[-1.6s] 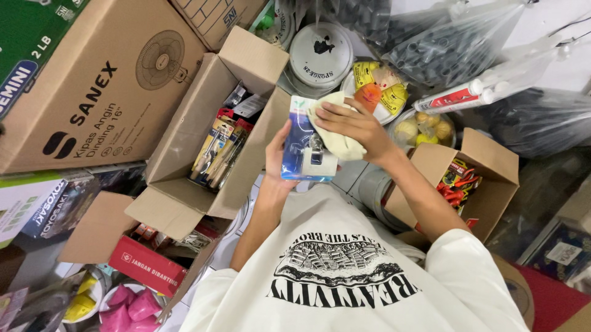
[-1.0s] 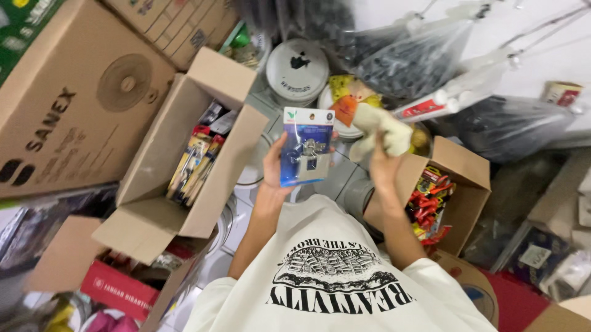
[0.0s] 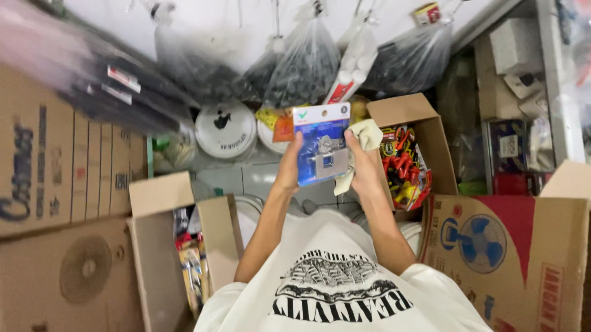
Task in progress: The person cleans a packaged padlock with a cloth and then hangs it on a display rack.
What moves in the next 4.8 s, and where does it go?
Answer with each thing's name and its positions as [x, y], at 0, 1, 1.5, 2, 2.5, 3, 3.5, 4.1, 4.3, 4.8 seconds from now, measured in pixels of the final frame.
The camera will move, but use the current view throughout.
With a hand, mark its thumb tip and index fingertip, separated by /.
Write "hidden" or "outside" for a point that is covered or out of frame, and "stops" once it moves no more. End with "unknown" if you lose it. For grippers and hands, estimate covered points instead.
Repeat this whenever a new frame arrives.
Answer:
padlock in blue blister pack: [322, 144] [476, 74] outside outside outside outside outside outside outside outside
pale yellow cloth: [366, 138] [528, 88] outside outside outside outside outside outside outside outside
left hand: [297, 134]/[316, 129] [466, 48]/[461, 59] outside outside outside outside outside outside outside outside
right hand: [349, 135]/[351, 127] [510, 71]/[519, 69] outside outside outside outside outside outside outside outside

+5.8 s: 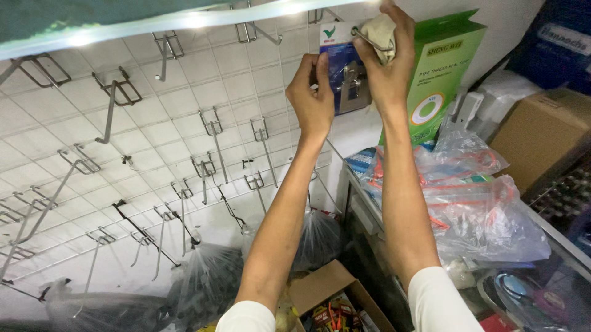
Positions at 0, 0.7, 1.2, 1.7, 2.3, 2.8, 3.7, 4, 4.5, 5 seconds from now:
padlock in blue blister pack: [345, 69] [342, 61] [340, 61] [341, 59] [339, 65] [342, 55] [317, 35] [300, 44] [300, 44] hidden
pale yellow cloth: [380, 37] [373, 26] [373, 28] [377, 30] [376, 34] [393, 37] [363, 29] [379, 72] [293, 251] outside
left hand: [323, 57]/[327, 66] [324, 45]/[329, 57] [323, 44]/[328, 55] [325, 44]/[330, 55] [319, 49]/[325, 58] [321, 43]/[326, 54] [305, 59]/[286, 36] [321, 106]/[317, 82] [260, 294]/[260, 280] outside
right hand: [357, 41]/[378, 12] [353, 19]/[361, 13] [350, 20]/[362, 12] [353, 18]/[362, 24] [352, 25]/[361, 18] [369, 29]/[382, 21] [351, 27]/[358, 24] [359, 70]/[365, 65] [265, 251]/[269, 238] outside

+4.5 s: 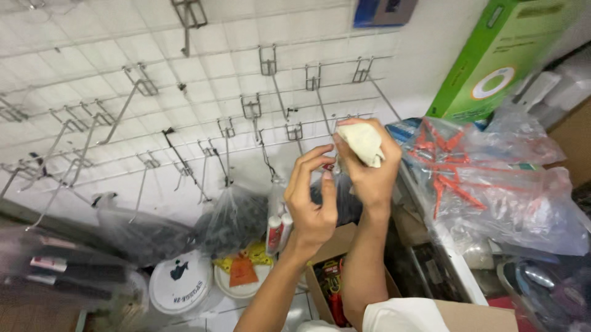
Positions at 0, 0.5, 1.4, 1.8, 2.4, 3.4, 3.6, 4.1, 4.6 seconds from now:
pale yellow cloth: [362, 143] [154, 285] outside outside outside outside outside outside outside
left hand: [326, 172]/[329, 160] [135, 327]/[131, 319] outside outside outside outside outside outside outside
right hand: [335, 138]/[343, 127] [145, 299]/[138, 286] outside outside outside outside outside outside outside

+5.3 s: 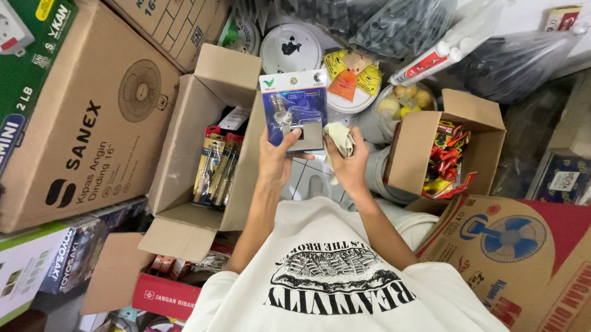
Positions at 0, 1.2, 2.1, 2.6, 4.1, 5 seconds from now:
pale yellow cloth: [339, 140] [330, 151] [337, 159] [364, 139] [331, 146] [375, 110]
padlock in blue blister pack: [295, 111] [287, 92] [305, 101] [293, 103] [292, 108] [320, 118]
left hand: [298, 131]/[293, 116] [294, 117]/[284, 103] [315, 127]/[315, 119] [301, 123]/[300, 112] [298, 117]/[299, 111] [318, 145]/[313, 130]
right hand: [327, 138]/[335, 134] [324, 144]/[323, 133] [339, 135]/[336, 128] [363, 128]/[376, 118] [322, 140]/[334, 144] [375, 101]/[380, 93]

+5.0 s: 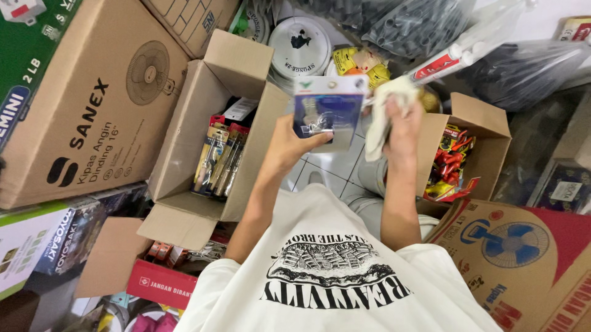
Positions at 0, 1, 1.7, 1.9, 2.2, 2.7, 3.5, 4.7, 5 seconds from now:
pale yellow cloth: [388, 106] [354, 123] [351, 117] [360, 123] [352, 123] [360, 128] [359, 117] [345, 111] [395, 92]
padlock in blue blister pack: [329, 113] [309, 103] [320, 128] [323, 133] [329, 138] [335, 141] [333, 148] [315, 142] [312, 144]
left hand: [329, 137]/[324, 122] [308, 122]/[304, 110] [321, 138]/[319, 129] [323, 142]/[321, 132] [328, 148]/[326, 136] [332, 150]/[331, 139] [310, 148]/[320, 129] [321, 141]/[321, 128] [317, 142]/[314, 131]
right hand: [389, 97]/[394, 89] [352, 117]/[364, 107] [341, 114]/[354, 103] [349, 119]/[361, 109] [351, 121]/[358, 110] [355, 127]/[363, 116] [345, 116]/[352, 111] [334, 110]/[347, 104] [388, 74]/[398, 75]

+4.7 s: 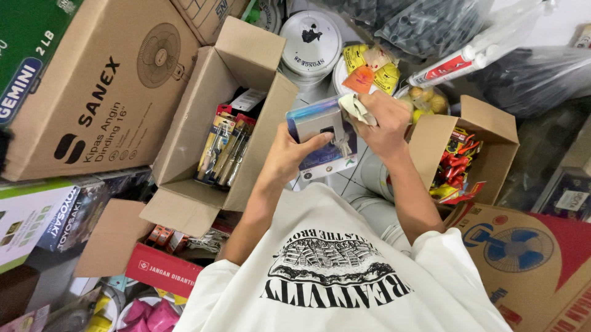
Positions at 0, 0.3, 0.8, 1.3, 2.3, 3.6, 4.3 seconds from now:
pale yellow cloth: [356, 109] [408, 92] [360, 119] [393, 117] [336, 136] [333, 126] [307, 159]
padlock in blue blister pack: [323, 138] [320, 140] [321, 143] [316, 136] [314, 116] [298, 116] [316, 126]
left hand: [329, 138]/[329, 125] [325, 139]/[323, 128] [329, 140]/[327, 130] [324, 137]/[323, 125] [309, 117]/[313, 111] [293, 113]/[296, 103] [271, 107]/[321, 89]
right hand: [345, 107]/[359, 102] [402, 74]/[412, 75] [346, 121]/[357, 108] [381, 110]/[394, 104] [328, 135]/[339, 124] [326, 126]/[334, 114] [302, 163]/[307, 147]

